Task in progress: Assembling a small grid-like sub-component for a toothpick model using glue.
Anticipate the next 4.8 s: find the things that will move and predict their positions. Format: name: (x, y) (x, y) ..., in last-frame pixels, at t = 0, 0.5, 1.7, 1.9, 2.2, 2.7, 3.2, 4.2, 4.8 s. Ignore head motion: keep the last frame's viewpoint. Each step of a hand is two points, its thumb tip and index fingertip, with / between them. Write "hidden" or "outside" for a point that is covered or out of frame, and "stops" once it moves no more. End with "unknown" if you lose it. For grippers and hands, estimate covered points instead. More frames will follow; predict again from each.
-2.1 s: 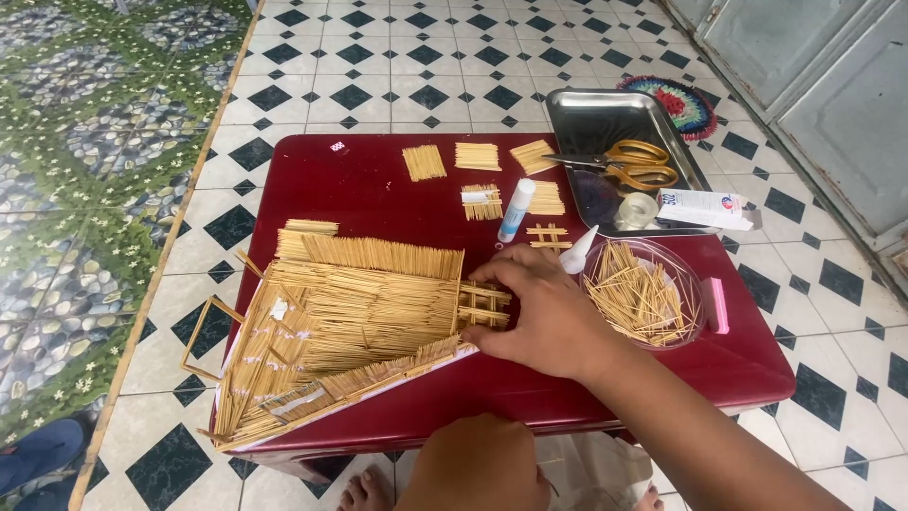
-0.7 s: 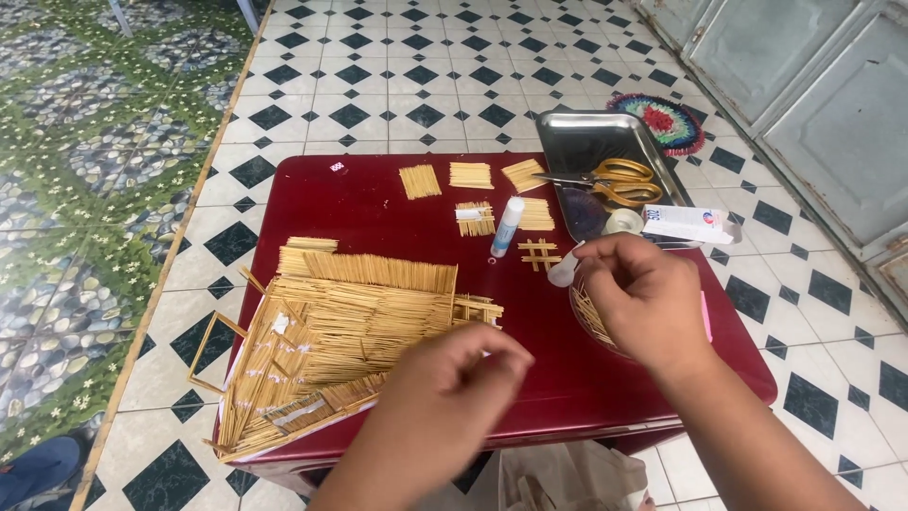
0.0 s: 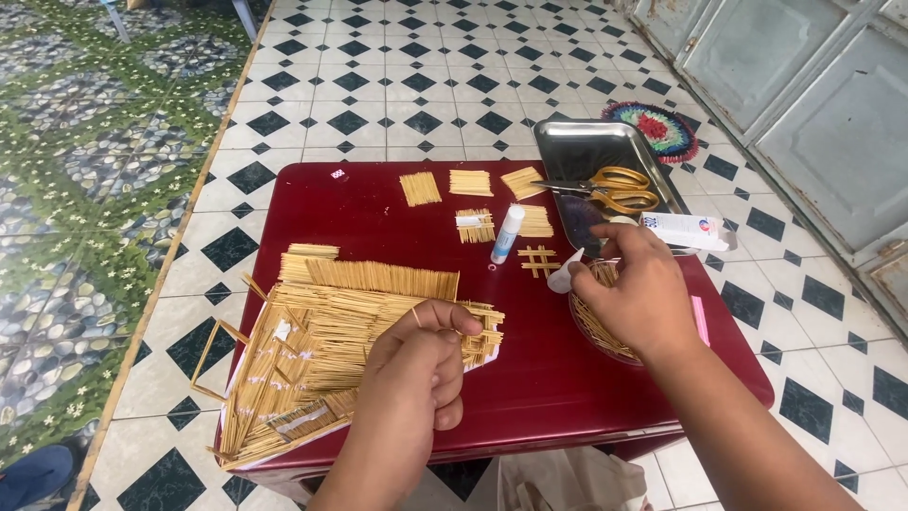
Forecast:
toothpick lattice grid: (538, 261) (538, 261) (543, 233) (577, 162) (649, 212) (629, 286) (545, 332) (534, 327) (538, 327)
single toothpick: (416, 317) (413, 312) (404, 308) (469, 333) (554, 365) (560, 355) hidden hidden hidden
left hand: (443, 339)/(479, 329) (450, 335)/(480, 321) (435, 334)/(472, 317) (445, 357)/(488, 333) (534, 376)/(555, 391) (544, 353)/(542, 326) (524, 339)/(528, 339) (500, 324)/(514, 319) (510, 336)/(517, 308)
right hand: (581, 270)/(598, 233) (553, 237)/(548, 229) (539, 223)/(538, 216) (585, 148)/(590, 141) (665, 204)/(661, 197) (637, 267)/(628, 268) (566, 320)/(551, 314) (556, 345)/(547, 326) (557, 350)/(552, 329)

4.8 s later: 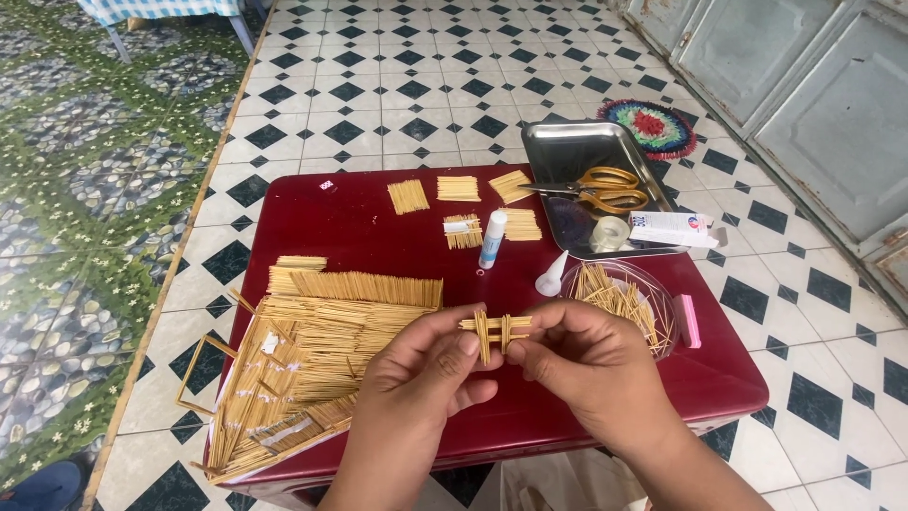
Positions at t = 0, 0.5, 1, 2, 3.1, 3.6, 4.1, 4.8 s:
left hand: (468, 341)/(480, 312) (462, 348)/(472, 307) (463, 353)/(475, 302) (483, 361)/(482, 316) (482, 357)/(484, 317) (471, 356)/(491, 339) (472, 355)/(493, 327) (466, 335)/(474, 298)
right hand: (521, 354)/(514, 332) (531, 329)/(518, 318) (540, 330)/(526, 321) (512, 356)/(504, 344) (505, 356)/(499, 336) (542, 345)/(495, 324) (523, 341)/(496, 327) (515, 330)/(499, 292)

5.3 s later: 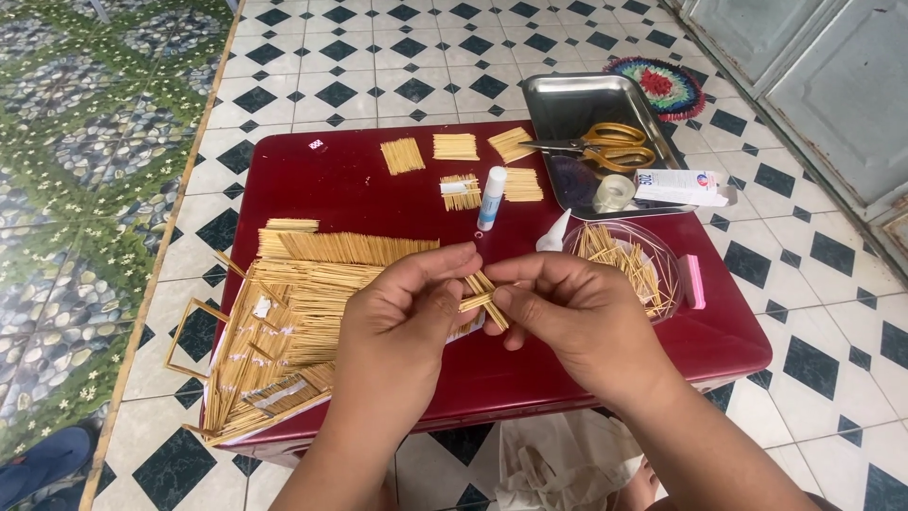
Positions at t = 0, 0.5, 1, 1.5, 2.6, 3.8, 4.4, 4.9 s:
toothpick lattice grid: (482, 298) (484, 307) (487, 310) (498, 302) (501, 305) hidden hidden hidden
narrow toothpick strip: hidden hidden hidden hidden hidden (526, 257) (543, 277) (543, 277)
narrow toothpick strip: hidden hidden hidden hidden hidden (545, 292) (561, 277) (556, 278)
left hand: (455, 291)/(471, 253) (456, 291)/(471, 264) (464, 297)/(477, 268) (481, 309)/(481, 276) (480, 314)/(485, 291) (474, 302)/(475, 278) stops
right hand: (505, 298)/(485, 280) (504, 305)/(488, 291) (506, 307)/(491, 298) (503, 316)/(491, 286) (519, 326)/(500, 316) (547, 279)/(550, 269) (576, 301)/(580, 307) (572, 307)/(582, 305)

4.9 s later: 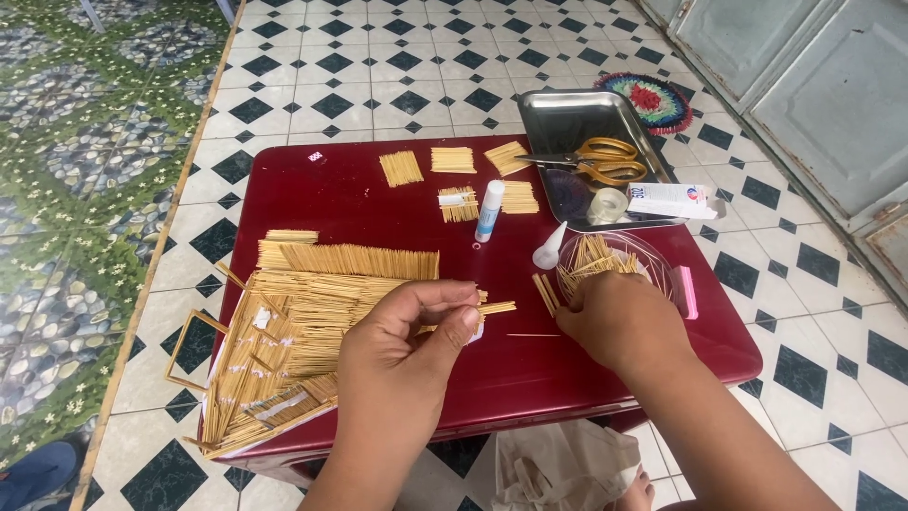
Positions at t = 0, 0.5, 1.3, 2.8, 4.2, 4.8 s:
narrow toothpick strip: (542, 294) (542, 294) hidden hidden (546, 283) (521, 304)
narrow toothpick strip: (497, 309) (502, 313) (468, 266) stops
narrow toothpick strip: (497, 304) (500, 307) (477, 290) (467, 273) (476, 271) (476, 271)
left hand: (472, 317)/(474, 296) (470, 320)/(469, 287) (451, 309)/(449, 283) (433, 298)/(433, 273) (573, 416)/(579, 414) (502, 345)/(509, 340)
right hand: (568, 319)/(577, 317) (502, 341)/(491, 344) (513, 280)/(492, 269) (490, 277)/(488, 269) (555, 300)/(564, 300) (535, 299)/(537, 307)

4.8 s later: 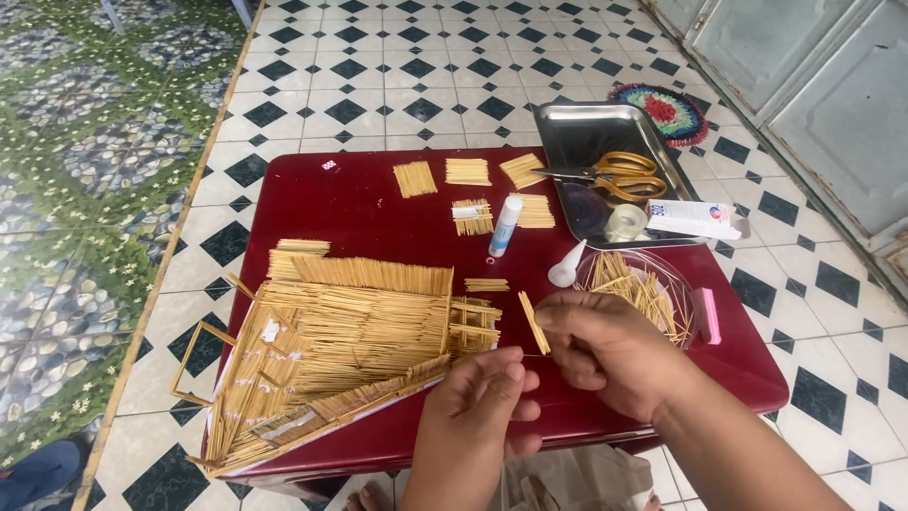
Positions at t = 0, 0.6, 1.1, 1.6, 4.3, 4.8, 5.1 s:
narrow toothpick strip: (533, 322) (511, 351) (512, 357) (507, 350) (465, 316) stops
left hand: (514, 366)/(520, 359) (505, 366)/(520, 375) (504, 367)/(523, 373) (489, 347)/(519, 355) unknown
right hand: (548, 318)/(550, 326) (550, 359)/(518, 300) (527, 413)/(506, 333) (512, 396)/(497, 322) (469, 354)/(473, 292) (555, 324)/(539, 280) (589, 323)/(573, 298)

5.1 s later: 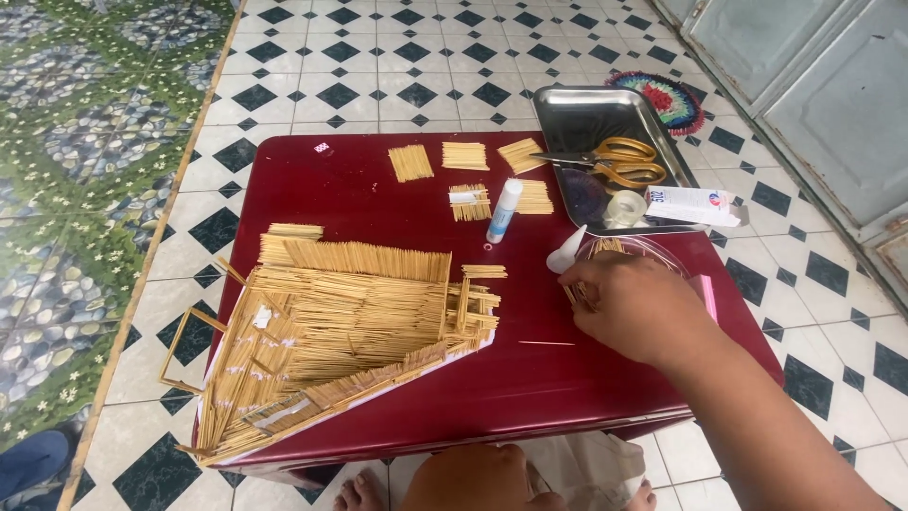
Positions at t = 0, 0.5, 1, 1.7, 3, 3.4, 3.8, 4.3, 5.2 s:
small white glue bottle with nozzle: (566, 253) (566, 253) (566, 253) (566, 253) (560, 220) (556, 234) (559, 232) (621, 192) (615, 206)
narrow toothpick strip: (570, 294) (568, 305) (563, 298) (518, 366) (533, 387) (533, 389) (533, 390) (535, 388) (542, 385)
right hand: (587, 311)/(571, 286) (577, 323)/(565, 293) (584, 330)/(561, 274) (547, 411)/(517, 358) (557, 236)/(573, 240) (554, 250)/(574, 252) (553, 248)/(572, 255) (609, 207)/(619, 219) (608, 221)/(627, 227)

